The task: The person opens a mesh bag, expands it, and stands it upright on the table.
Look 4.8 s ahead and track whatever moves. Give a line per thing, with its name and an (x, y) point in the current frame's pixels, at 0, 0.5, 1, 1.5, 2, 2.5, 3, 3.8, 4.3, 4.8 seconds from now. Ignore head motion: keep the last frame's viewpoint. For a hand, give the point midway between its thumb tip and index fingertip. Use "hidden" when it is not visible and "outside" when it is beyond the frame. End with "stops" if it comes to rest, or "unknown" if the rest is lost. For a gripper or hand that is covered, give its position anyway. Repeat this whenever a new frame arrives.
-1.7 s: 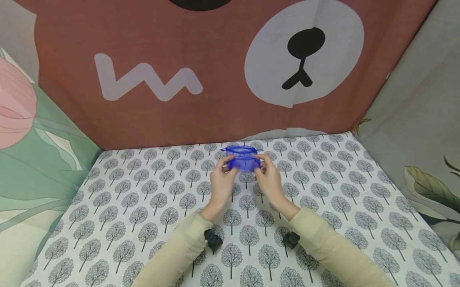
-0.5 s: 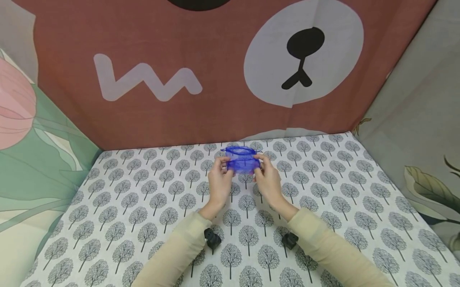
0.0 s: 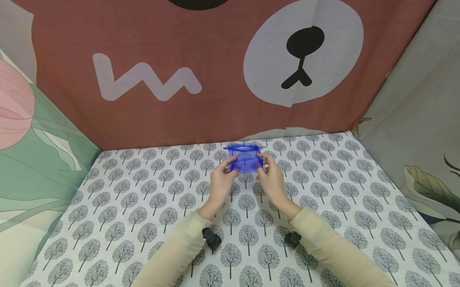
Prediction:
blue mesh drawstring bag: (244, 158) (243, 156) (242, 154) (243, 155) (244, 158) (243, 154) (243, 152) (242, 155) (241, 152) (242, 148)
left hand: (239, 163) (231, 160) (233, 165) (232, 161) (233, 162) (231, 160) (233, 160) (231, 158) stops

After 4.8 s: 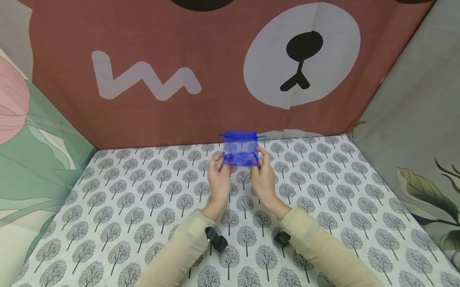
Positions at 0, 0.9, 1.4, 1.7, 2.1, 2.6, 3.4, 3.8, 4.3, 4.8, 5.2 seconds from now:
blue mesh drawstring bag: (241, 149) (239, 149) (238, 147) (236, 145) (237, 148) (244, 152) (240, 158) stops
left hand: (228, 156) (232, 161) (235, 163) (233, 162) (232, 166) (233, 160) (237, 166) (233, 163) stops
right hand: (256, 153) (256, 155) (254, 156) (249, 164) (245, 166) (250, 159) (248, 164) (250, 162) stops

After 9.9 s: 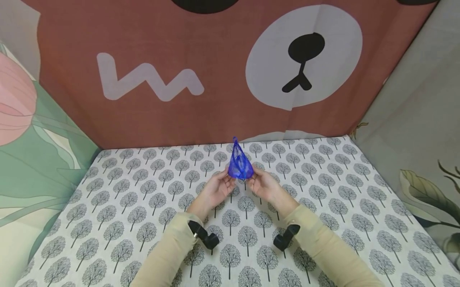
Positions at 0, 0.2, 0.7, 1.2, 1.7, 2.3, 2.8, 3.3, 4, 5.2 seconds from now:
blue mesh drawstring bag: (239, 163) (239, 164) (237, 164) (238, 167) (241, 169) (239, 171) (238, 174) (237, 177) stops
left hand: (232, 168) (232, 168) (231, 170) (231, 169) (231, 171) (237, 177) (235, 179) (233, 183) (232, 186) (230, 185)
right hand: (251, 166) (251, 167) (252, 167) (250, 172) (245, 172) (244, 177) (243, 179) stops

